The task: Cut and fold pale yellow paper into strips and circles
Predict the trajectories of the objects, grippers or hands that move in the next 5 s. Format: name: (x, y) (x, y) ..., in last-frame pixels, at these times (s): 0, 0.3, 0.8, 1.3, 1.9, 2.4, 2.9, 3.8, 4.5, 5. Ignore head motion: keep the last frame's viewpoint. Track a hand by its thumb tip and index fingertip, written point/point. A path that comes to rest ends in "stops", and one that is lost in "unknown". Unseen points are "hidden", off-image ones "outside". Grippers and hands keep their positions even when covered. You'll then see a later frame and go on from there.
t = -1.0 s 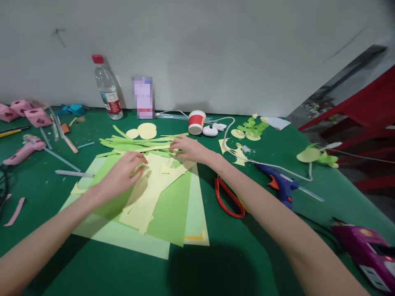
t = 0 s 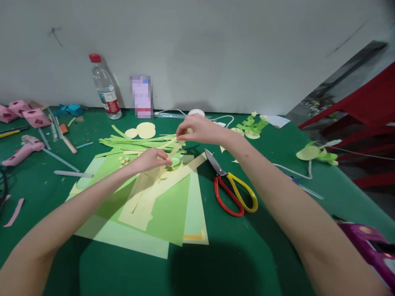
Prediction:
pale yellow paper strip: (170, 157) (171, 145) (173, 143) (182, 148) stops
left hand: (174, 162)/(170, 167) (166, 152)/(165, 156) (145, 147)/(143, 149) (168, 236)/(173, 218) (150, 223)/(169, 220) (153, 256)/(167, 226) (156, 236)/(175, 227) (177, 253)/(190, 240) (182, 254)/(196, 243) (183, 246)/(198, 236)
right hand: (179, 138)/(179, 142) (196, 130)/(193, 132) (200, 136)/(199, 134) (195, 185)/(193, 189) (217, 244)/(207, 241) (217, 244)/(208, 240) (215, 253)/(210, 247) (217, 256)/(214, 249) (220, 255)/(213, 245) (217, 251)/(210, 237)

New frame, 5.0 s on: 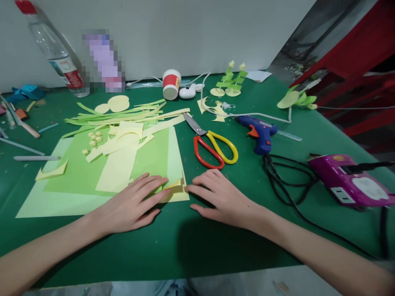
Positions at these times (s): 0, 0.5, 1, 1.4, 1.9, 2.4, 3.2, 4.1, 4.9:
large pale yellow paper sheet: (181, 196) (181, 196) (177, 184) (176, 191) (179, 190) (164, 180) (178, 149) (158, 174) (164, 175)
left hand: (156, 207)/(171, 194) (158, 206)/(168, 187) (150, 196)/(165, 186) (150, 198)/(164, 186) (154, 204)/(167, 191) (126, 185)/(143, 162) (108, 177)/(82, 187) (127, 161)/(133, 160) (137, 155)/(152, 143)
right hand: (191, 204)/(185, 194) (190, 210)/(182, 195) (185, 176)/(191, 191) (176, 184)/(191, 186) (170, 184)/(176, 186) (173, 197)/(184, 199) unknown

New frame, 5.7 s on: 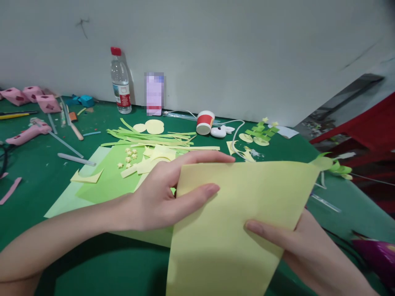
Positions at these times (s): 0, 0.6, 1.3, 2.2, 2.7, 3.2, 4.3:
left hand: (218, 187)/(237, 167) (218, 186)/(237, 167) (215, 188)/(239, 168) (221, 190)/(248, 158) (217, 193)/(250, 167) (219, 184)/(240, 168) (212, 184)/(235, 167)

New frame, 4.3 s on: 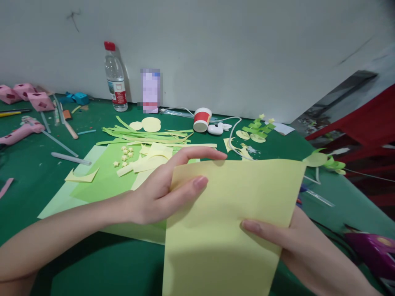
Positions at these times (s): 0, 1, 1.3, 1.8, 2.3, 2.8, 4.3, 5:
large pale yellow paper sheet: (225, 229) (247, 243) (235, 276) (229, 292) (157, 264) (188, 274) (221, 262) (236, 245)
left hand: (205, 181)/(228, 163) (161, 154)/(165, 133) (178, 164)/(184, 160) (204, 228)/(176, 219) (157, 217)/(133, 216) (170, 218)/(146, 211) (171, 222)/(149, 239) (184, 177)/(195, 170)
right hand: (237, 215)/(230, 174) (250, 190)/(257, 197) (212, 207)/(218, 210) (198, 228)/(206, 227) (251, 205)/(245, 212) (236, 227)/(236, 240) (249, 204)/(261, 213) (223, 201)/(250, 214)

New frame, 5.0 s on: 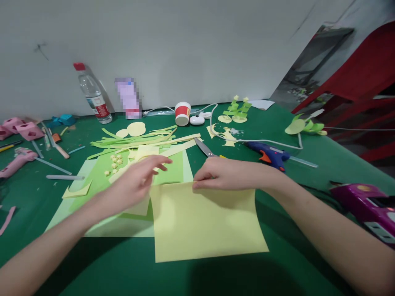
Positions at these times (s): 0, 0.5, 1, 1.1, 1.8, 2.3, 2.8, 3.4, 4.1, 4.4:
large pale yellow paper sheet: (207, 222) (205, 221) (205, 210) (198, 209) (194, 217) (179, 192) (182, 205) (172, 201) (170, 194) (166, 202)
left hand: (156, 173)/(167, 164) (179, 184)/(184, 189) (159, 171)/(160, 168) (168, 179)/(168, 177) (168, 187)/(166, 190) (152, 170)/(150, 174) (164, 177)/(163, 180) (148, 174)/(148, 176) (148, 169)/(152, 167) (158, 176)/(162, 173)
right hand: (194, 187)/(217, 193) (194, 184)/(212, 193) (194, 180)/(205, 192) (191, 178)/(195, 189) (188, 182)/(187, 188) (244, 151)/(245, 156) (170, 174)/(166, 179) (189, 168)/(189, 174) (187, 162)/(185, 166) (175, 170)/(175, 176)

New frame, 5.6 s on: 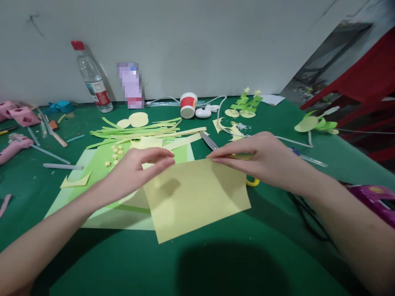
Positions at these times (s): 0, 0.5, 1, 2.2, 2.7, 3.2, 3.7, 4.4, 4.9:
large pale yellow paper sheet: (196, 196) (194, 199) (183, 184) (204, 185) (193, 188) (187, 187) (176, 170) (166, 148) (190, 170)
left hand: (171, 160)/(173, 161) (174, 176)/(175, 183) (161, 163)/(164, 164) (148, 155)/(149, 158) (172, 169)/(166, 176) (165, 165)/(165, 169) (155, 148)/(155, 157) (131, 125)/(168, 127) (167, 164)/(178, 132)
right hand: (217, 159)/(208, 164) (179, 171)/(175, 176) (233, 144)/(236, 149) (212, 152)/(209, 160) (197, 155)/(189, 159) (206, 152)/(204, 158) (211, 182)/(202, 175) (187, 169)/(204, 173) (185, 148)/(203, 172)

